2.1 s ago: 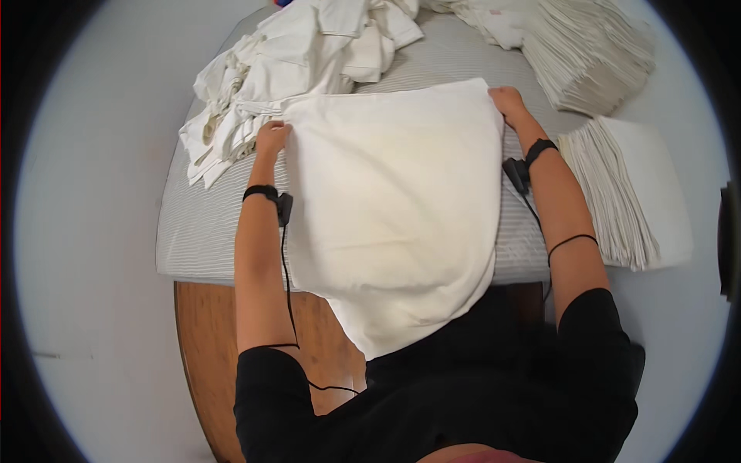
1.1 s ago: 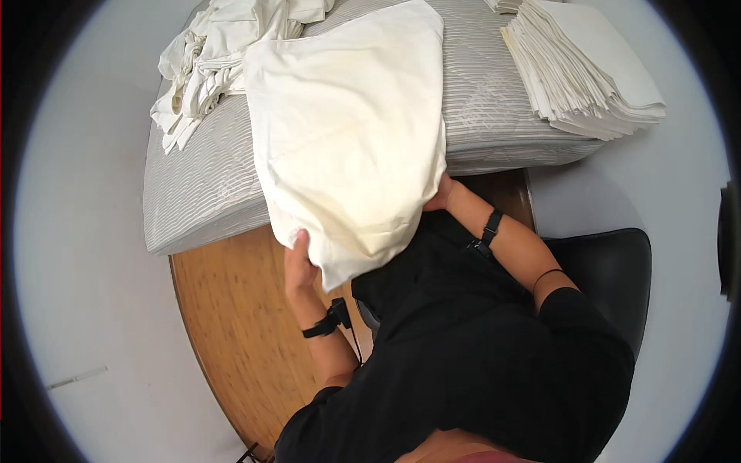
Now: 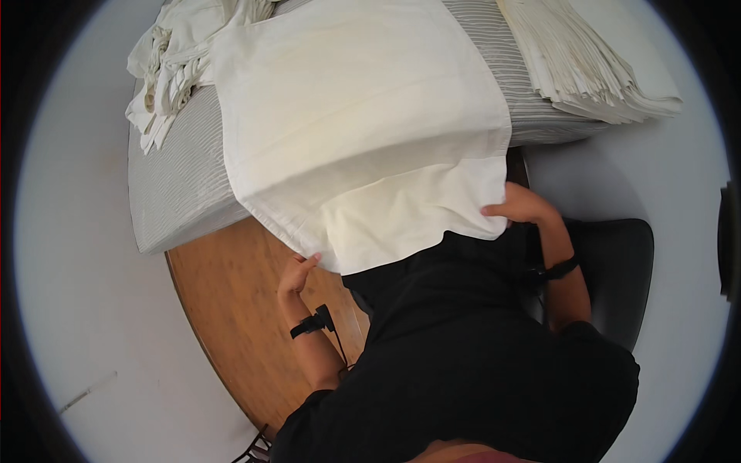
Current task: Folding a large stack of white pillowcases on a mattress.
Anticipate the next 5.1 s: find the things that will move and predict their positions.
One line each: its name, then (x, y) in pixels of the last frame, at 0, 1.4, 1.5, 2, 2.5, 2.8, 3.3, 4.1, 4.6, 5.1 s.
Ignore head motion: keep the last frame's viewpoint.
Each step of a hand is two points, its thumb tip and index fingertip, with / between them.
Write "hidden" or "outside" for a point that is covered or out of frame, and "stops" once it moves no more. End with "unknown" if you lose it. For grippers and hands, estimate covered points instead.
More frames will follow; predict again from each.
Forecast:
white pillowcase: (365, 133) (310, 71) (308, 75) (353, 135) (346, 127) (344, 125) (341, 104) (354, 109) (330, 58) outside
left hand: (315, 253)/(317, 252) (213, 180)/(213, 178) (214, 188)/(215, 185) (271, 240)/(275, 242) (231, 171)/(223, 162) (227, 175)/(228, 174) (183, 121)/(187, 123) (208, 120)/(213, 125) (114, 106)/(126, 96) (124, 166)/(128, 152)
right hand: (485, 207)/(483, 194) (486, 69)/(489, 49) (487, 76)/(490, 54) (523, 189)/(530, 175) (489, 61)/(485, 47) (505, 57)/(504, 51) outside (448, 0)/(452, 2) unknown

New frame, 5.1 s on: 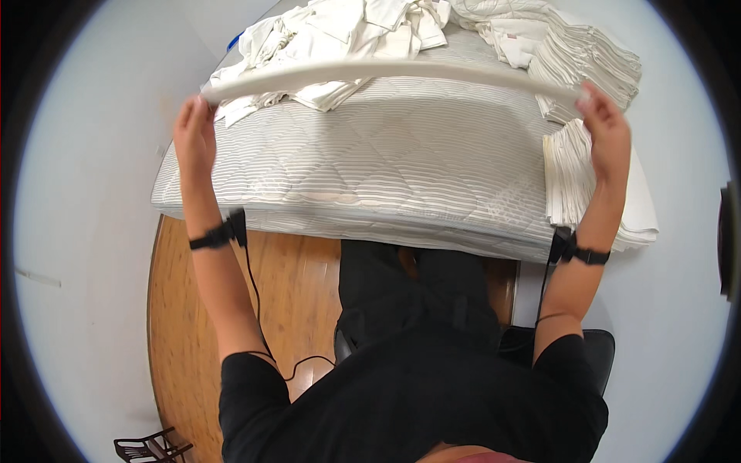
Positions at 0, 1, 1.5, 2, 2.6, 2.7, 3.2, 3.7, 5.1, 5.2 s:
white pillowcase: (396, 69) (404, 181) (402, 180) (402, 180) (398, 176) (397, 175) (401, 179) (375, 174) (338, 174) (338, 175)
left hand: (196, 104)/(206, 97) (295, 142)/(292, 142) (385, 173)/(382, 151) (299, 178)/(296, 161) (280, 203)/(285, 185) (267, 188)/(270, 174) (289, 150)/(293, 152) (290, 167)/(295, 165) (289, 166)/(284, 155) (289, 168)/(283, 157)
right hand: (578, 103)/(578, 90) (511, 150)/(513, 149) (425, 168)/(431, 154) (494, 188)/(507, 169) (523, 219)/(518, 197) (531, 206)/(525, 187) (519, 170)/(528, 174) (459, 125)/(463, 123) (370, 165)/(385, 138) (371, 167)/(386, 141)

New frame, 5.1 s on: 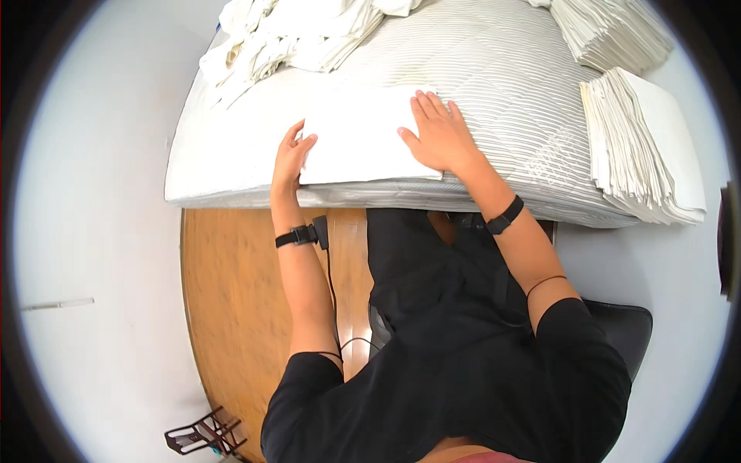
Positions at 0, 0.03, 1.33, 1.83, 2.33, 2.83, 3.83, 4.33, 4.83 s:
white pillowcase: (373, 137) (373, 137) (375, 137) (376, 135) (488, 76) (651, 129) (683, 155) (670, 137) (670, 137)
left hand: (317, 137)/(309, 125) (318, 140)/(308, 127) (437, 98)/(426, 67) (319, 139)/(310, 149) (491, 55)/(496, 50) (573, 37)/(586, 58) (642, 85)/(628, 61) (431, 23)/(435, 28) (347, 40)/(356, 36)
right hand: (409, 126)/(421, 95) (410, 129)/(422, 98) (429, 145)/(445, 116) (434, 147)/(450, 115) (497, 70)/(440, 71) (687, 132)/(662, 92) (698, 210)/(695, 192) (621, 167)/(616, 152) (378, 17)/(390, 24)

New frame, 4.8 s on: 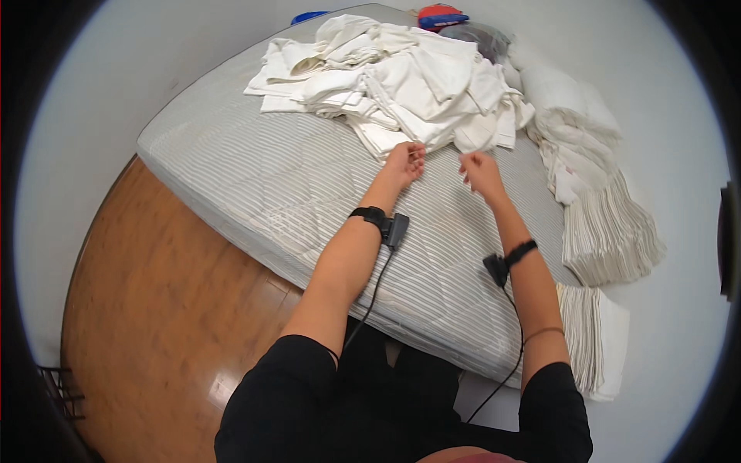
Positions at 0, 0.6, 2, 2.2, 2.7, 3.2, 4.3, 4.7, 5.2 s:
white pillowcase: (415, 98) (434, 124) (476, 227) (494, 208) (495, 242) (482, 222) (439, 288) (436, 270) (424, 265)
left hand: (413, 145)/(422, 148) (424, 139)/(429, 149) (455, 176)/(461, 175) (445, 147)/(452, 138) (489, 234)/(499, 224) (371, 100)/(392, 111) (355, 403)/(342, 397) (416, 201)/(404, 201) (441, 176)/(443, 167)
right hand: (460, 155)/(461, 165) (452, 194)/(460, 200) (513, 245)/(510, 253) (553, 245)/(546, 244) (523, 250)/(517, 261) (580, 269)/(571, 262) (504, 256)/(511, 246) (541, 229)/(542, 229) (521, 252)/(515, 246)

